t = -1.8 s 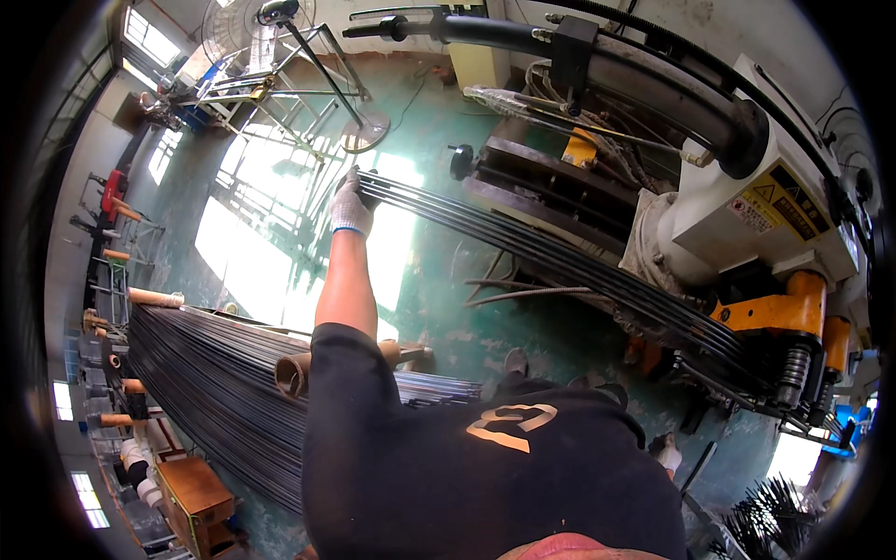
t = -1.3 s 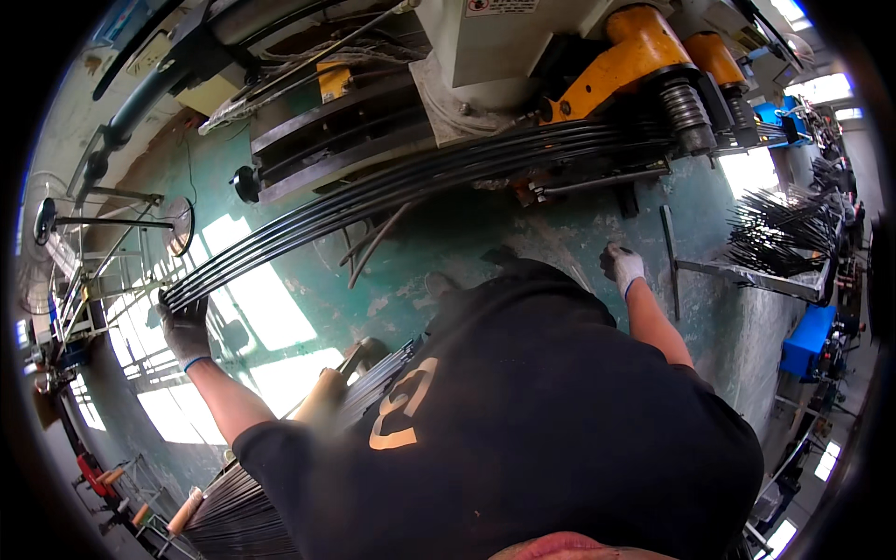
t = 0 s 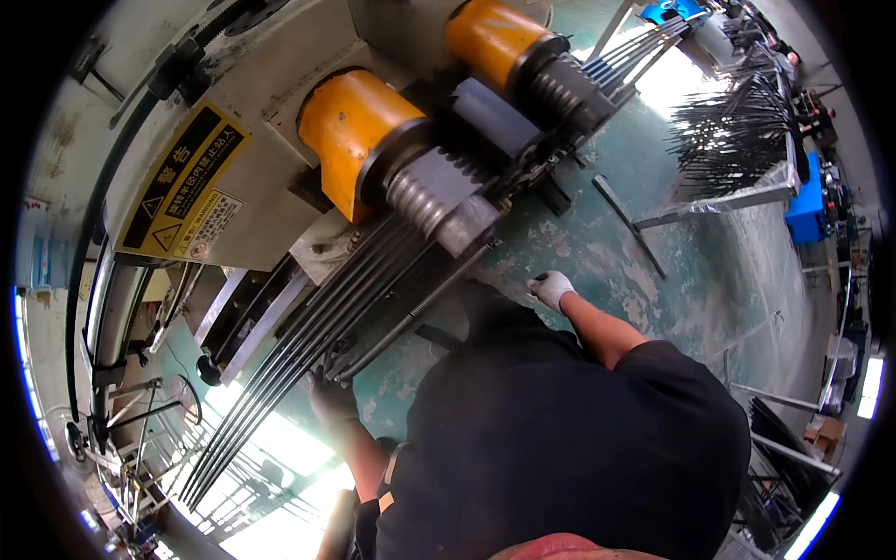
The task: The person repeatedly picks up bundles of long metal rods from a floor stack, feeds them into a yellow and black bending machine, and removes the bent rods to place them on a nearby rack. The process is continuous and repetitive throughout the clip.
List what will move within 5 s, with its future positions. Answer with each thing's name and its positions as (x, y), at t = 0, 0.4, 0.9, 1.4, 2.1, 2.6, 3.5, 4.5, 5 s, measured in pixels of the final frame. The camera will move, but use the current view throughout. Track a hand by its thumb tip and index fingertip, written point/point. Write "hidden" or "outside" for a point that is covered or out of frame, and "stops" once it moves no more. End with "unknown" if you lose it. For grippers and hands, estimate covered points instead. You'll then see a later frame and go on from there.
bundle of black metal rods: (371, 273) (370, 249) (445, 181) (454, 185) (461, 181) (478, 168) (466, 159) (500, 160) (499, 172)
left hand: (325, 370)/(329, 361) (305, 408)/(310, 386) (216, 437)/(216, 400) (91, 420)/(83, 385) unknown
right hand: (529, 282)/(535, 285) (536, 228)/(535, 227) (536, 129)/(514, 131) (515, 121)/(505, 120) (513, 120)/(512, 112) (509, 127)/(509, 107) (496, 113)/(499, 104) (492, 138)/(483, 130) (504, 133)/(493, 125)

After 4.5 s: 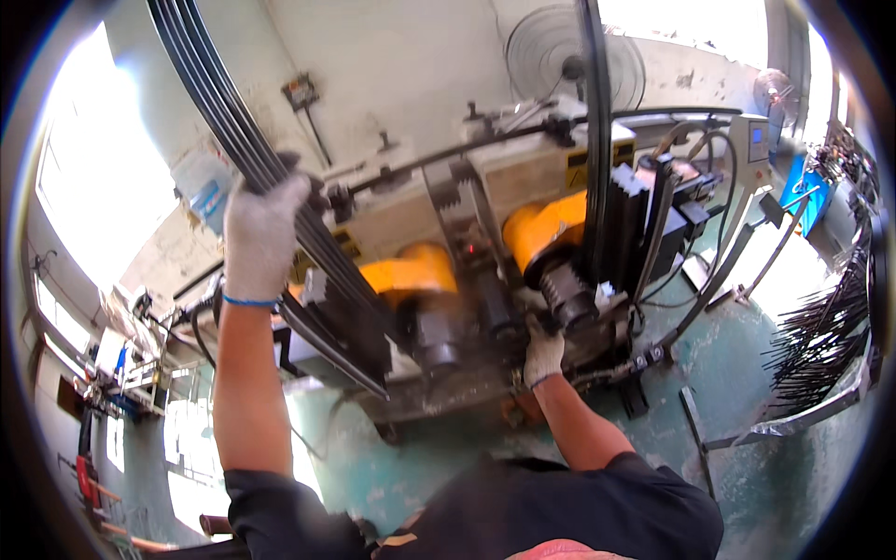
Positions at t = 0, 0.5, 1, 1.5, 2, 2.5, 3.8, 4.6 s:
bundle of black metal rods: (518, 333) (507, 342) (521, 405) outside hidden hidden hidden hidden
left hand: (296, 178)/(293, 165) (304, 179)/(298, 171) (241, 340)/(241, 318) unknown
right hand: (529, 317)/(529, 310) (534, 315)/(534, 307) (557, 342)/(562, 325) (414, 449)/(412, 444) outside unknown

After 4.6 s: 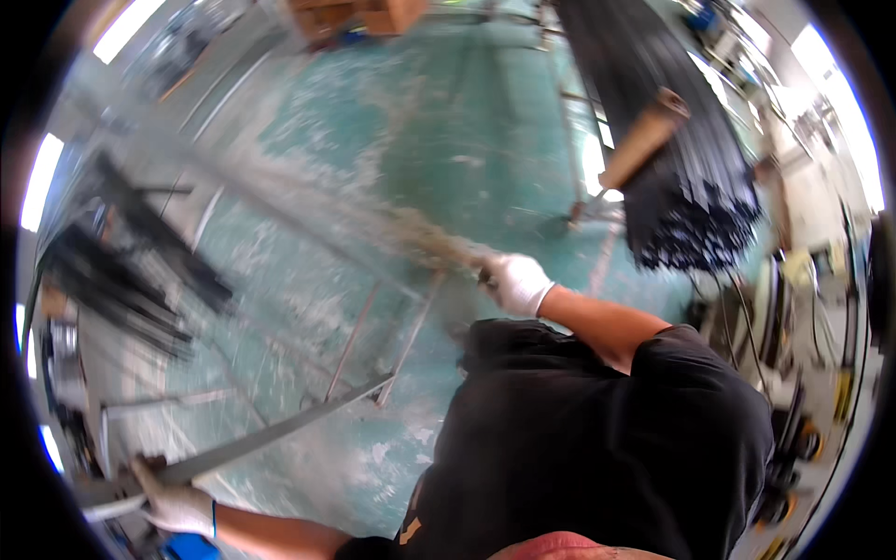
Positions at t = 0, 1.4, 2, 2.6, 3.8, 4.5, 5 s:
bundle of black metal rods: hidden hidden hidden (678, 170) (683, 386) (711, 442) (711, 422)
left hand: (134, 461)/(135, 459) (675, 190)/(672, 183) (667, 186)/(666, 181) (659, 194)/(657, 189) (817, 284)/(815, 288) (821, 309)/(819, 318) (808, 364)/(805, 374)
right hand: (491, 287)/(483, 270) (710, 169)/(713, 176) (712, 175)/(714, 179) (716, 172)/(718, 187) (726, 510)/(730, 507) (752, 504)/(750, 511) (732, 500)/(732, 503)

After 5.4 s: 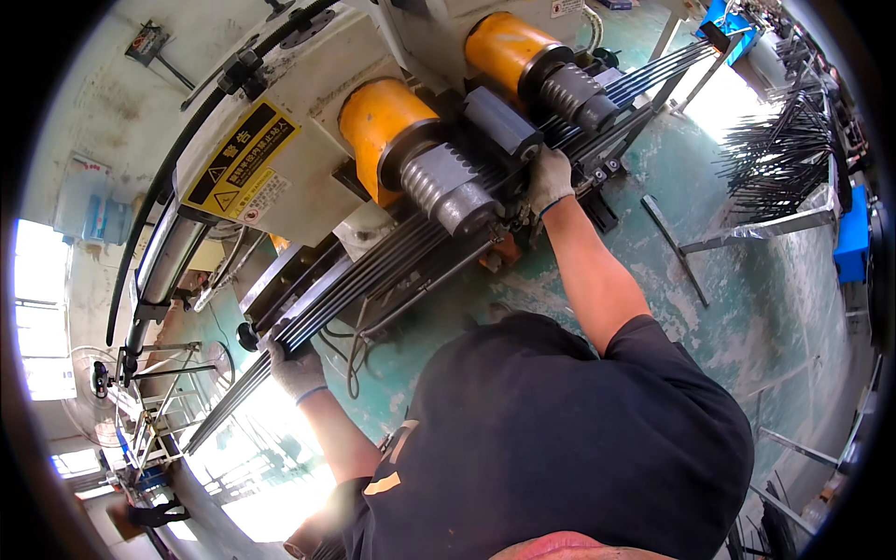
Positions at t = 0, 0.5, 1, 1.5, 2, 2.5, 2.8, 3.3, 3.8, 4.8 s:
bundle of black metal rods: (413, 245) (427, 245) (425, 255) (371, 284) (358, 295) (368, 294) (396, 269) (449, 276) (420, 286) (467, 175)
left hand: (267, 339)/(274, 325) (271, 349)/(276, 334) (308, 318)/(325, 298) (231, 417)/(234, 397) (205, 436)/(208, 428) (206, 431)/(209, 420) (201, 441)/(203, 425) (277, 419)/(291, 404) (343, 350)/(355, 339) (254, 373)/(270, 338)
right hand: (527, 145)/(523, 142) (549, 182)/(546, 162) (557, 198)/(558, 172) (558, 232)/(555, 226) (549, 280)/(547, 292) (541, 280)/(539, 291) (537, 285)/(536, 294) (554, 277)/(551, 274) (555, 247)/(561, 255) (544, 135)/(533, 135)

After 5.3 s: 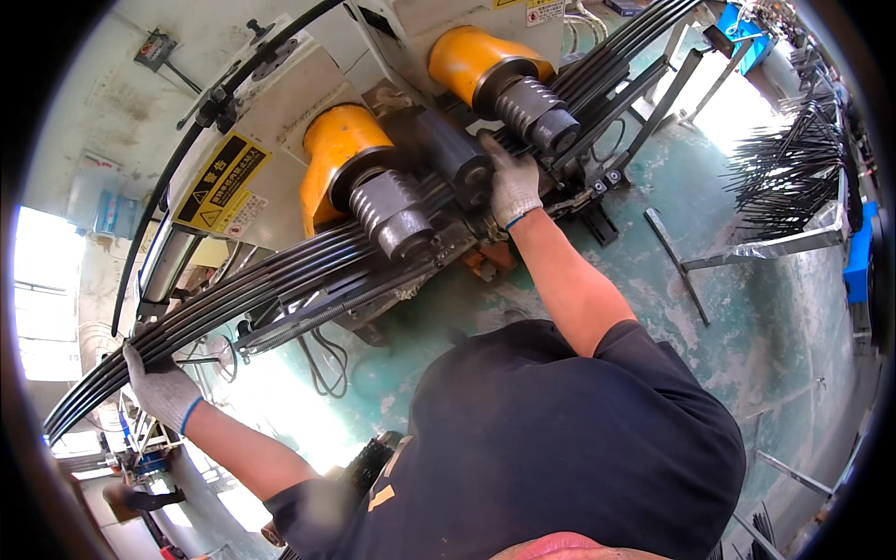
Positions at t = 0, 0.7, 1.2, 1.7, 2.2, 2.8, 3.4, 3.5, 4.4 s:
bundle of black metal rods: (438, 196) (438, 195) (433, 194) (433, 197) (436, 194) (457, 205) (456, 211) (446, 210) (518, 241)
left hand: (127, 349)/(137, 330) (154, 98)/(163, 83) (200, 53)/(186, 64) (200, 53)/(186, 65) (167, 66)/(187, 45) (155, 150)/(171, 109) (155, 182)/(170, 143) (175, 152)/(184, 122) outside
right hand: (486, 139)/(488, 135) (484, 143)/(499, 128) (483, 146)/(497, 129) (482, 144)/(493, 130) (486, 140)/(494, 131) (490, 158)/(480, 145) (492, 164)/(484, 152) (490, 166)/(481, 153) (548, 232)/(536, 209)

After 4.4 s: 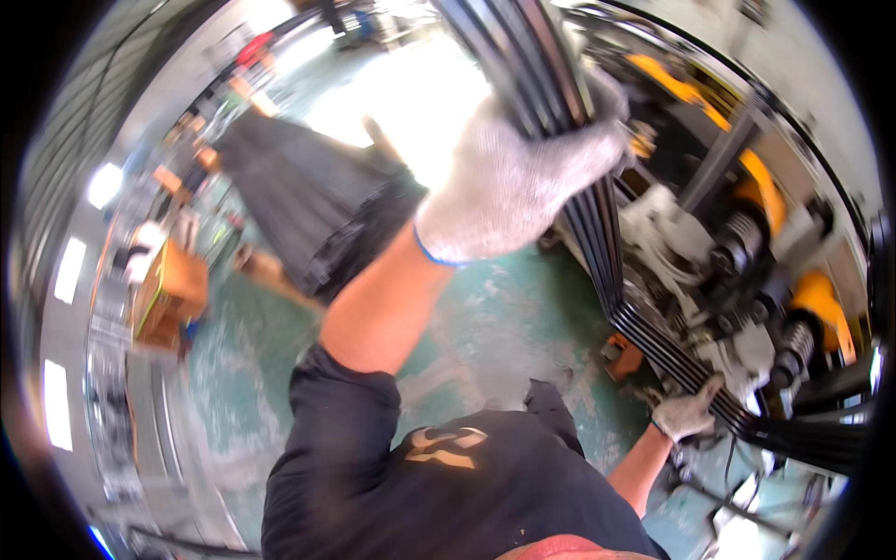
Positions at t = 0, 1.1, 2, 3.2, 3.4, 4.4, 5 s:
bundle of black metal rods: (679, 367) (263, 474) hidden hidden hidden hidden hidden
bundle of black metal rods: hidden hidden hidden hidden hidden (302, 235) (385, 304)
left hand: (629, 146)/(623, 121) (217, 540)/(212, 537) outside (271, 313)/(274, 312) (270, 296)/(273, 293) (301, 248)/(308, 249) (330, 228)/(332, 226)
right hand: (702, 387)/(721, 374) (259, 382)/(274, 361) (200, 495)/(192, 486) (301, 248)/(316, 239) (305, 239)/(323, 230) (344, 291)/(367, 290) (509, 409)/(508, 415)

